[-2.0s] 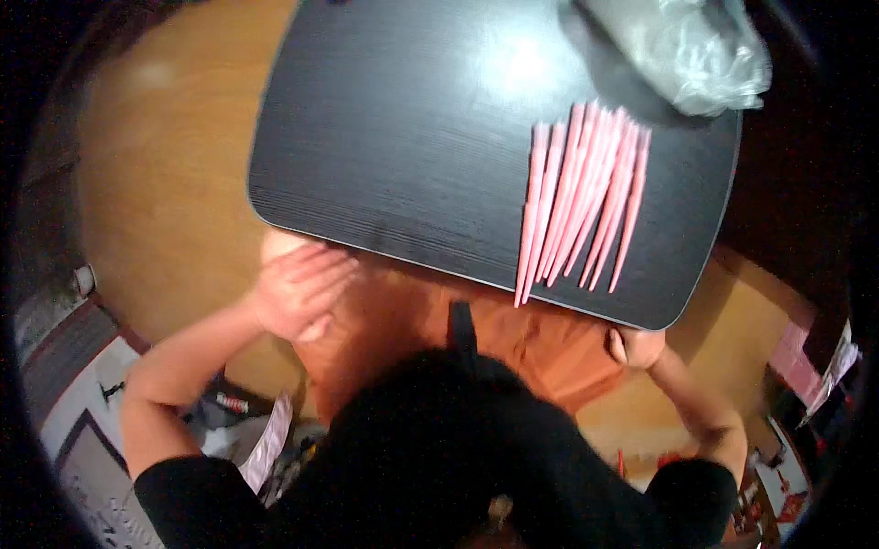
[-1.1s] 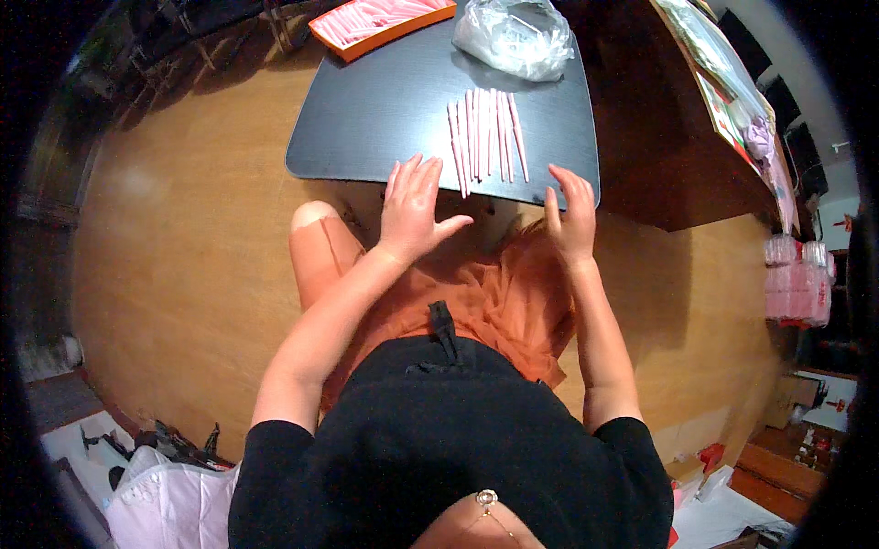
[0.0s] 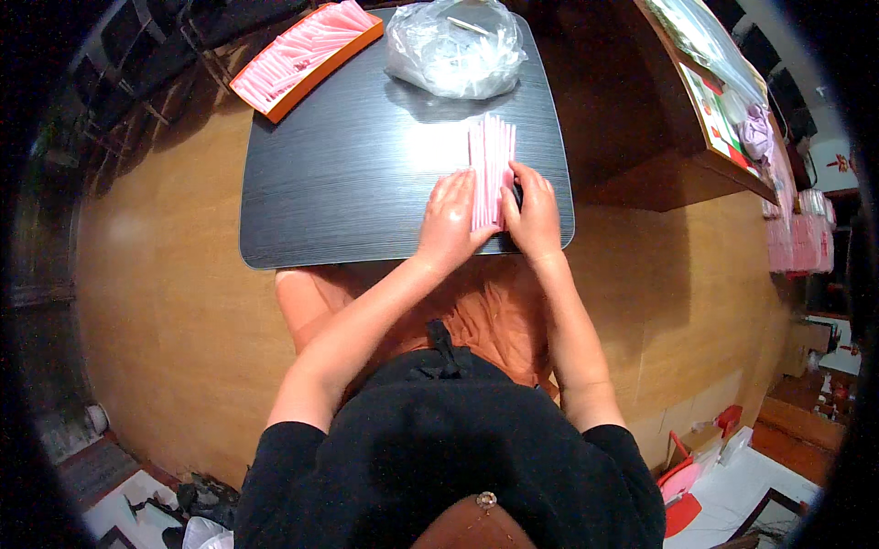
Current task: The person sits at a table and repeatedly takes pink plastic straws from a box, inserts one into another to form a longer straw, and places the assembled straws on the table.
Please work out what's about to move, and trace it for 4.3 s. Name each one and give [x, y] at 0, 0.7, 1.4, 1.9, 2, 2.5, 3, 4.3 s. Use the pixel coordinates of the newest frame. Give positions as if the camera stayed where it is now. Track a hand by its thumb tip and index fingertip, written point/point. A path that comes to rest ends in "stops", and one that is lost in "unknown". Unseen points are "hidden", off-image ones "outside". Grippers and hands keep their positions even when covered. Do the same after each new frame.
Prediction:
orange box of pink straws: [305, 58] [305, 58] [294, 90] [296, 165] [297, 171] [292, 175] stops
tapered pink straw: hidden hidden hidden hidden hidden [350, 135] [348, 120] [343, 239]
left hand: [494, 228]/[471, 173] [339, 144]/[316, 112] [283, 154]/[283, 150] [280, 261]/[278, 253] [278, 269]/[276, 258] [291, 274]/[288, 261] [303, 255]/[299, 229] [347, 285]/[346, 280]
right hand: [507, 192]/[515, 165] [537, 191]/[543, 166] [542, 193]/[546, 169] [420, 128]/[409, 111] [404, 147]/[390, 130] [358, 139]/[355, 125] [341, 123]/[352, 120] [350, 249]/[347, 243]

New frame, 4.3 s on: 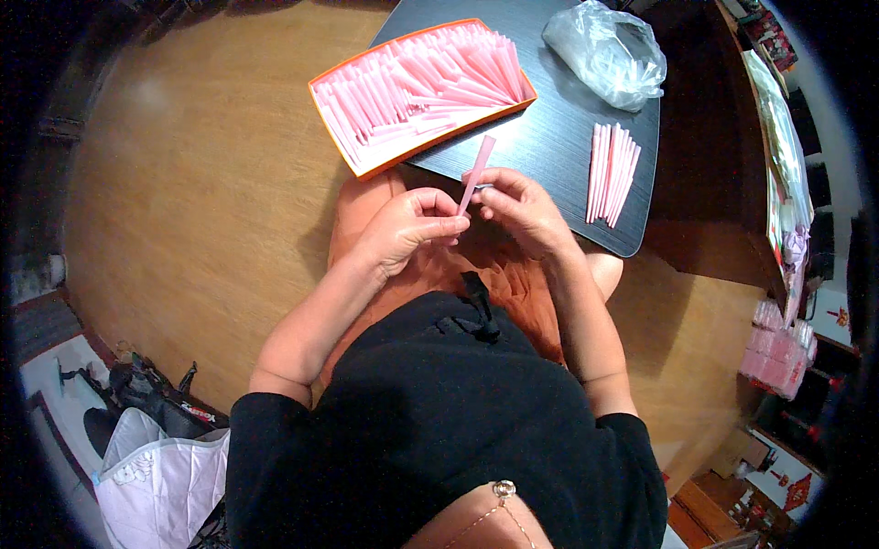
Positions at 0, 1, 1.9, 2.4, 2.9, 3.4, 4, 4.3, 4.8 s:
tapered pink straw: [475, 176] [427, 148] [447, 164] [450, 169] [477, 199] [476, 200] [458, 187] [444, 172] [440, 155]
tapered pink straw: hidden [497, 81] [482, 161] [497, 164] [551, 134] [540, 143] [468, 166] [451, 150] [437, 118]
tapered pink straw: hidden hidden hidden hidden hidden hidden [473, 95] [468, 99] [481, 157]
left hand: [463, 222]/[458, 217] [428, 194]/[440, 189] [448, 208]/[472, 207] [448, 211]/[467, 211] [454, 236]/[457, 228] [453, 237]/[458, 230] [438, 230]/[444, 222] [425, 217]/[431, 211] [440, 210]/[460, 205]
right hand: [483, 189]/[471, 182] [498, 79]/[508, 75] [509, 165]/[488, 159] [481, 192]/[470, 191] [520, 166]/[508, 152] [509, 178]/[502, 164] [491, 101]/[489, 88] [479, 91]/[481, 85] [494, 147]/[484, 148]

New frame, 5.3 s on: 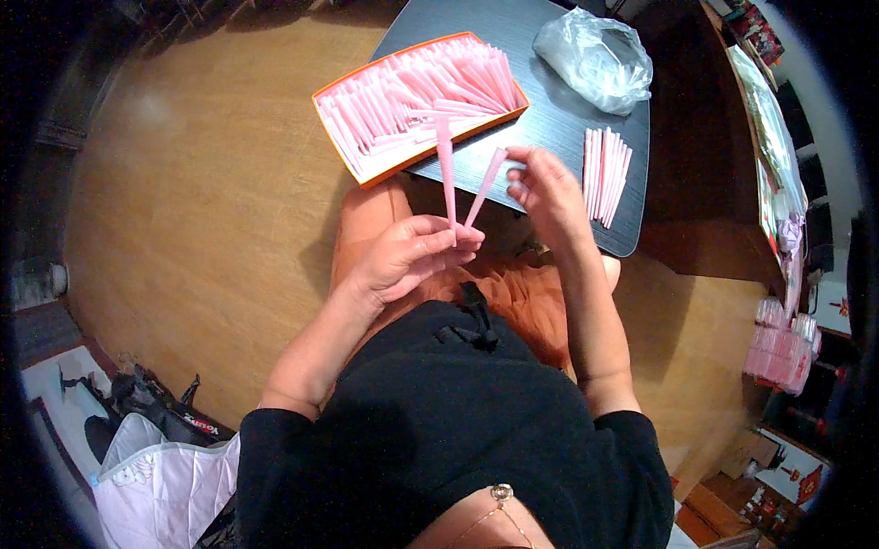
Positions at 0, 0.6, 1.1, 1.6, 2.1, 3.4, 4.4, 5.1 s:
tapered pink straw: [448, 178] [469, 199] [479, 216] [478, 210] [456, 195] [464, 180] [462, 190] [454, 185]
tapered pink straw: [444, 141] [478, 175] [493, 195] [497, 187] [467, 173] [465, 142] [464, 154] [453, 149]
tapered pink straw: [485, 187] [523, 162] [556, 140] [518, 162] [477, 153] [467, 111] [464, 127] [451, 121]
tapered pink straw: hidden hidden hidden hidden [484, 104] [490, 202] stops
left hand: [448, 233]/[469, 237] [454, 246]/[463, 242] [452, 252]/[457, 249] [451, 249]/[456, 245] [437, 236]/[443, 232] [461, 237]/[476, 237] [461, 251]/[475, 248] [453, 242]/[471, 242]
right hand: [527, 158]/[509, 155] [509, 187]/[500, 184] [529, 170]/[524, 164] [526, 175]/[514, 158] [495, 104]/[494, 94] [513, 169]/[505, 174] [521, 164]/[508, 166] [477, 231]/[467, 231]

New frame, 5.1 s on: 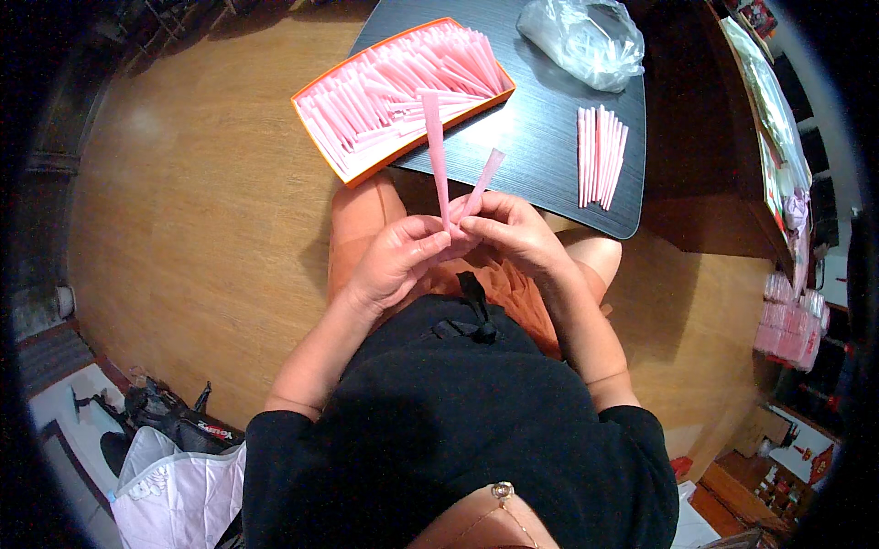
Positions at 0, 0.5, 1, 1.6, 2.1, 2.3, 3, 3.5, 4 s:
tapered pink straw: [439, 176] [472, 205] [476, 207] [476, 209] [480, 199] [479, 193] [488, 171] [499, 205] [503, 224]
tapered pink straw: [435, 139] [486, 180] [492, 183] [496, 183] [498, 174] [495, 166] [503, 143] [520, 182] [525, 204]
tapered pink straw: [431, 110] [496, 162] [503, 168] [511, 165] [510, 157] [504, 150] [510, 129] [531, 171] [536, 192]
tapered pink straw: [482, 184] [571, 106] [555, 114] [526, 148] [520, 140] [514, 135] [518, 114] [542, 160] [548, 182]
left hand: [442, 235]/[461, 233] [447, 250]/[454, 246] [446, 251]/[454, 247] [450, 252]/[455, 246] [453, 243]/[458, 240] [453, 240]/[459, 236] [462, 222]/[469, 218] [465, 244]/[472, 239] [467, 260]/[472, 254]
right hand: [467, 221]/[457, 222] [541, 140]/[527, 127] [528, 150]/[517, 144] [544, 148]/[542, 97] [531, 152]/[529, 109] [590, 79]/[587, 64] [600, 37]/[597, 33] [602, 126]/[623, 76] [595, 162]/[630, 113]

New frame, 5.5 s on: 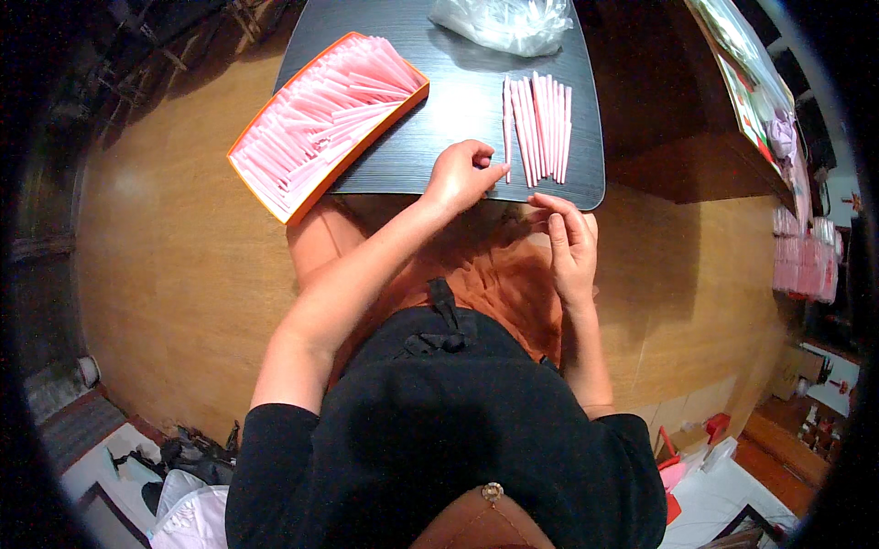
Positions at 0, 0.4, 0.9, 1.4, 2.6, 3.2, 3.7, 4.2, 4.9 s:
tapered pink straw: hidden hidden hidden hidden [403, 96] [382, 66] [365, 145] [372, 188] [392, 192]
tapered pink straw: hidden hidden hidden hidden hidden [390, 63] [371, 144] [383, 183] [402, 190]
left hand: [503, 168]/[489, 158] [463, 202]/[465, 191] [398, 206]/[407, 200] [382, 209]/[392, 201] [385, 217]/[395, 210] [372, 193]/[376, 177] [360, 190]/[362, 178] [377, 216]/[373, 199] [366, 229]/[370, 217]
right hand: [551, 215]/[539, 198] [487, 171]/[483, 150] [425, 84]/[426, 78] [416, 91]/[410, 91] [432, 102]/[411, 96] [390, 98]/[385, 81] [372, 189]/[367, 149] [388, 230]/[380, 177] [394, 232]/[394, 179]

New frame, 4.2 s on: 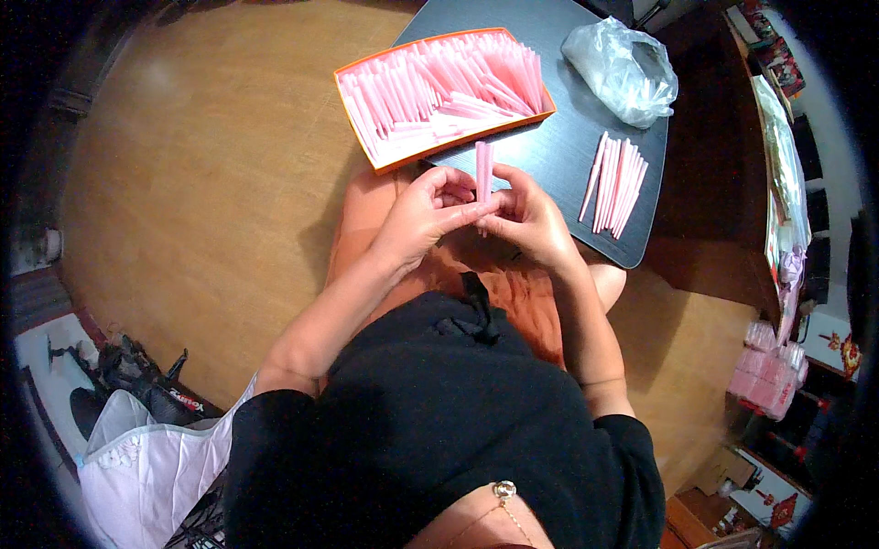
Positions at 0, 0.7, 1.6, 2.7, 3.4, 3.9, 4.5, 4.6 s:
tapered pink straw: [481, 176] [493, 187] [477, 182] [468, 135] [476, 159] [502, 170] [476, 147] [464, 138]
tapered pink straw: [489, 176] [503, 190] [511, 188] [481, 200] [482, 204] [498, 193] [469, 175] [459, 167]
left hand: [481, 204]/[476, 186] [460, 210]/[462, 200] [469, 232]/[469, 216] [476, 185]/[477, 169] [479, 198]/[482, 177] [470, 225]/[470, 190] [462, 220]/[458, 200] [457, 214]/[455, 198]
right hand: [479, 220]/[484, 168] [484, 224]/[495, 176] [494, 223]/[508, 173] [485, 235]/[493, 219] [487, 235]/[494, 219] [486, 226]/[497, 208] [476, 203]/[484, 171] [502, 164]/[505, 140]

